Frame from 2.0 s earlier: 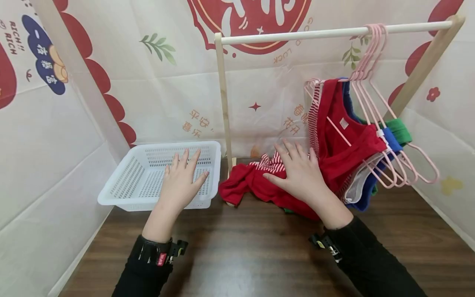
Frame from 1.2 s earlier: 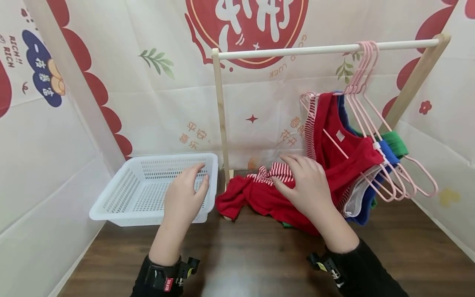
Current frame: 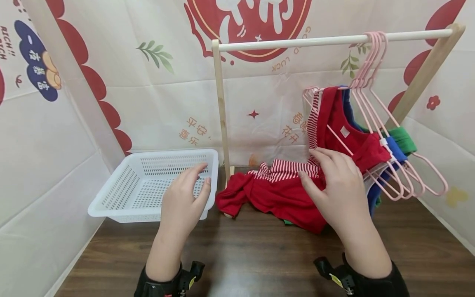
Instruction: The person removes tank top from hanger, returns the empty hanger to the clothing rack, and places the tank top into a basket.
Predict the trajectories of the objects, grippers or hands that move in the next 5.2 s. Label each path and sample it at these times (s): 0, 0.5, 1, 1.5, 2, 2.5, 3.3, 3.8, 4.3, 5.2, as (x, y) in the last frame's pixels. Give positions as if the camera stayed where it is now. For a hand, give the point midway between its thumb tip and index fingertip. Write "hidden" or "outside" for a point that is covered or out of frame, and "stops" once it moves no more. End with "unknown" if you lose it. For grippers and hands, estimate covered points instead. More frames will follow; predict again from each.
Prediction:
red tank top: (338, 145) (338, 145) (338, 145) (335, 170) (332, 168) (330, 167) (319, 163) (313, 162) stops
pink plastic hanger: (352, 97) (352, 97) (352, 97) (352, 98) (348, 97) (341, 96) (324, 96) (319, 93) (316, 93) (324, 90)
left hand: (216, 172) (216, 172) (217, 173) (215, 173) (215, 173) (214, 173) (212, 173) (211, 173) (207, 170) (196, 167)
right hand: (314, 163) (350, 155) (380, 149) (378, 150) (369, 157) (366, 155) (357, 152) (358, 148) (360, 150) (377, 152)

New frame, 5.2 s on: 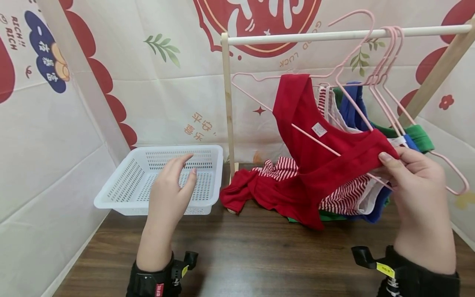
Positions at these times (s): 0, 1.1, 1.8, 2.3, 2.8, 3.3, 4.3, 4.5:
red tank top: (323, 158) (329, 165) (311, 178) (296, 192) (285, 202) (283, 204) (274, 202) (273, 202)
pink plastic hanger: (334, 87) (347, 89) (306, 106) (276, 129) (258, 145) (254, 149) (251, 146) (255, 147)
left hand: (201, 162) (196, 160) (193, 158) (201, 160) (216, 166) (218, 171) (205, 168) (208, 167)
right hand: (387, 151) (411, 154) (384, 166) (362, 174) (347, 183) (345, 184) (330, 170) (324, 169)

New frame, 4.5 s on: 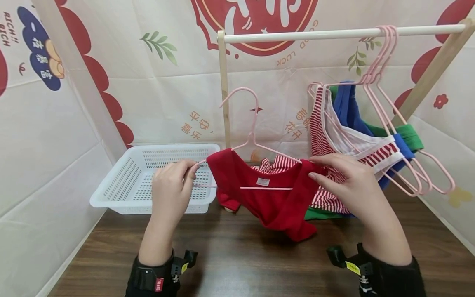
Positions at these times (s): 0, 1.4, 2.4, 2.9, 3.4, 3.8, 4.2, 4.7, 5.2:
red tank top: (269, 200) (270, 207) (268, 208) (268, 210) (267, 210) (268, 207) (270, 205) (268, 202) (268, 200)
pink plastic hanger: (252, 146) (275, 161) (276, 165) (272, 169) (274, 168) (286, 163) (294, 160) (300, 157) (303, 155)
left hand: (204, 166) (223, 172) (229, 174) (243, 183) (242, 185) (238, 180) (234, 179) (222, 174) (214, 173)
right hand: (320, 168) (300, 172) (295, 171) (288, 176) (294, 174) (305, 167) (311, 163) (315, 162) (317, 161)

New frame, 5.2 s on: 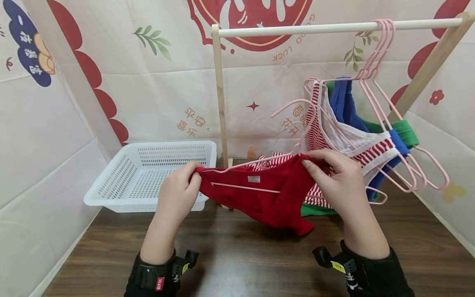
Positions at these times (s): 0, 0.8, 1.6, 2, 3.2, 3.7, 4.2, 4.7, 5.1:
red tank top: (263, 197) (264, 194) (262, 188) (264, 191) (278, 205) stops
pink plastic hanger: (298, 152) (302, 148) (304, 146) (301, 145) (294, 148) (292, 149) (289, 146) (278, 143) (269, 139)
left hand: (209, 171) (202, 168) (203, 164) (207, 164) (209, 165) (206, 167) (200, 166) (185, 163) (177, 161)

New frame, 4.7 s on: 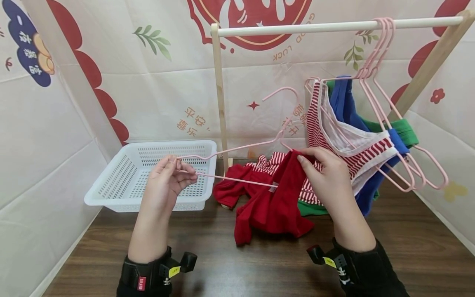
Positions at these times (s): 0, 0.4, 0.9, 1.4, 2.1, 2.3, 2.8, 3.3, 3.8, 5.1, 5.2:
red tank top: (275, 204) (275, 203) (275, 203) (276, 203) (277, 204) (279, 204) (280, 205) (280, 206) (278, 218) stops
pink plastic hanger: (278, 143) (269, 139) (260, 134) (250, 130) (240, 127) (238, 127) (229, 125) (223, 124) (218, 122) (239, 125) (239, 125)
left hand: (185, 163) (177, 161) (166, 160) (155, 159) (143, 158) (142, 157) (133, 157) (124, 156) (116, 157) (142, 156) (144, 157)
right hand: (308, 154) (308, 154) (309, 154) (309, 154) (312, 155) (315, 155) (316, 156) (317, 157) (319, 153) (311, 162) (314, 162)

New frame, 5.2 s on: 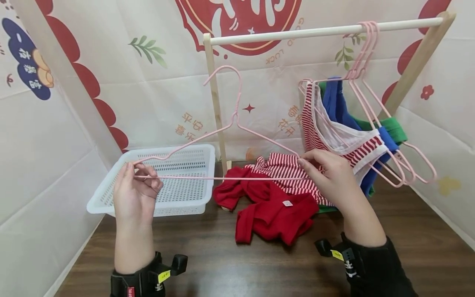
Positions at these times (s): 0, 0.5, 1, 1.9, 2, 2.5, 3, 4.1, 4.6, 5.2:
pink plastic hanger: (235, 129) (241, 130) (267, 121) (302, 113) (301, 111) (289, 92) (278, 81) (273, 89) stops
left hand: (144, 164) (158, 162) (160, 165) (177, 164) (178, 164) (184, 163) (187, 163) (190, 163) stops
right hand: (308, 162) (317, 163) (347, 163) (388, 172) (384, 169) (348, 155) (332, 137) (322, 140) (321, 146) (330, 147)

